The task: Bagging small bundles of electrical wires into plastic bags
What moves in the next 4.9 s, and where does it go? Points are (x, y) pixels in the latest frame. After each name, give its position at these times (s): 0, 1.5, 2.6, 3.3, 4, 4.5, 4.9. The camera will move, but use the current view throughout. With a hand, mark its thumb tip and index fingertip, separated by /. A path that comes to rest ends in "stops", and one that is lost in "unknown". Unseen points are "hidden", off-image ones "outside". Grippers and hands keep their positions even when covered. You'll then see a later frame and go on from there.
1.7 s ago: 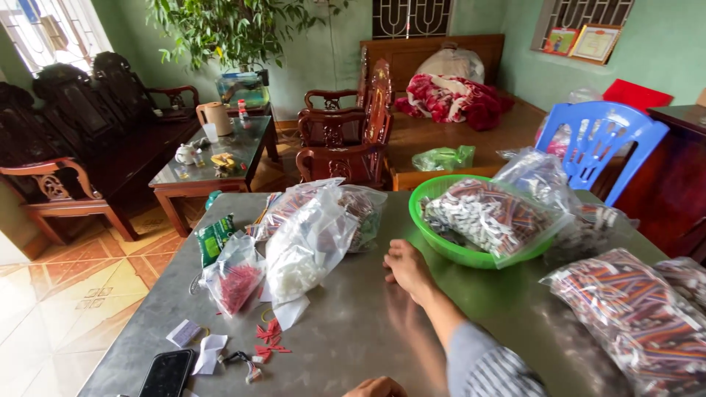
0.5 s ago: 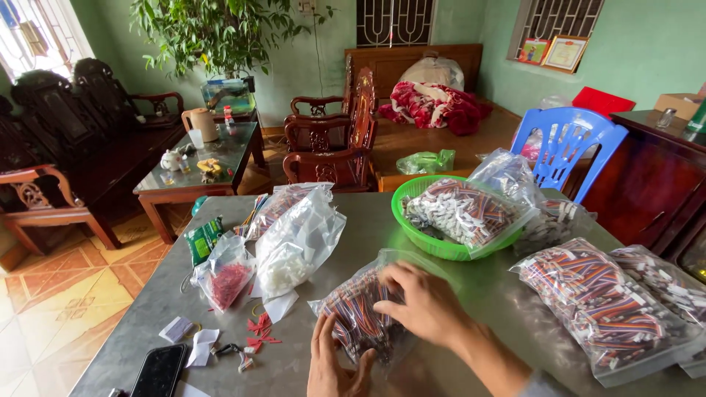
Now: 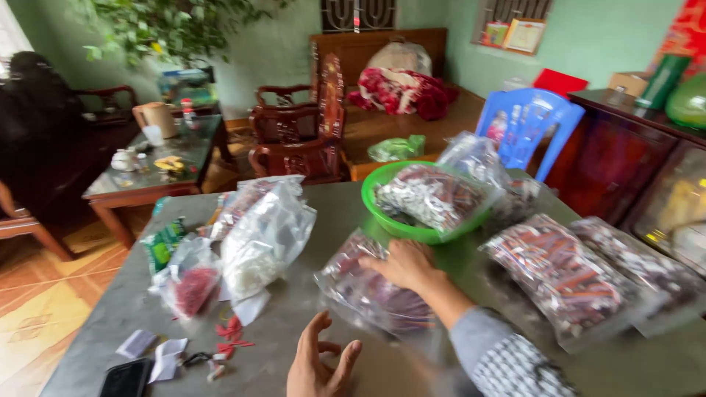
clear bag of colored wire bundles: (373, 291) (345, 271) stops
full bag of wires with white connectors: (557, 276) (557, 276) (557, 276) (557, 276) (541, 268) stops
left hand: (358, 347)/(324, 311) (322, 322)/(330, 319) (342, 319)/(352, 332) (349, 329)/(351, 346) stops
right hand: (358, 263)/(394, 260) (346, 330)/(351, 312) (355, 323)/(352, 308) (559, 268)/(617, 260) (545, 293)/(620, 267) (547, 292)/(615, 278) (548, 288)/(607, 289)

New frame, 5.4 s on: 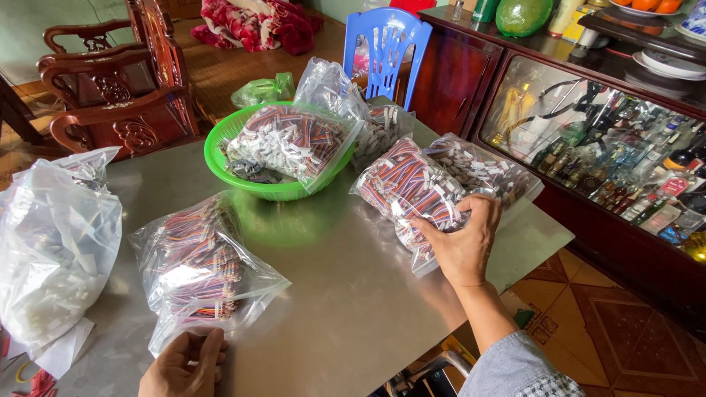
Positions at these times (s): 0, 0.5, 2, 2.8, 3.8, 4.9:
full bag of wires with white connectors: (410, 195) (410, 195) (405, 209) (383, 268) stops
right hand: (415, 219)/(461, 212) (414, 220)/(458, 198) (429, 236)/(457, 203) (429, 304)/(448, 265) (425, 303)/(445, 269) (416, 313)/(438, 289)

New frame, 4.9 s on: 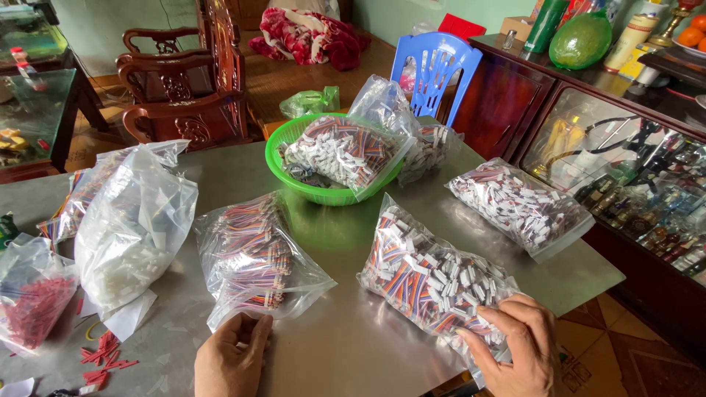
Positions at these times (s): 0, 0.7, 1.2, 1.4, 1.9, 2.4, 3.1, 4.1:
clear bag of colored wire bundles: (254, 258) (248, 259) (238, 268) (230, 269) (259, 259) (239, 265) (236, 244) (232, 250)
full bag of wires with white connectors: (432, 280) (463, 231) (463, 238) stops
left hand: (267, 319)/(267, 339) (258, 319)/(261, 328) (248, 317)/(257, 343) (243, 330)/(243, 351) (243, 328)/(191, 304) (237, 328)/(198, 297) (248, 318)/(223, 301) (246, 322)/(231, 305)
right hand: (457, 327)/(482, 305) (497, 248)/(527, 220) (295, 319)/(298, 291) (263, 265)/(269, 270) (246, 203)/(249, 207) (212, 176)/(221, 189) (207, 135)/(211, 146) (320, 319)/(322, 320)

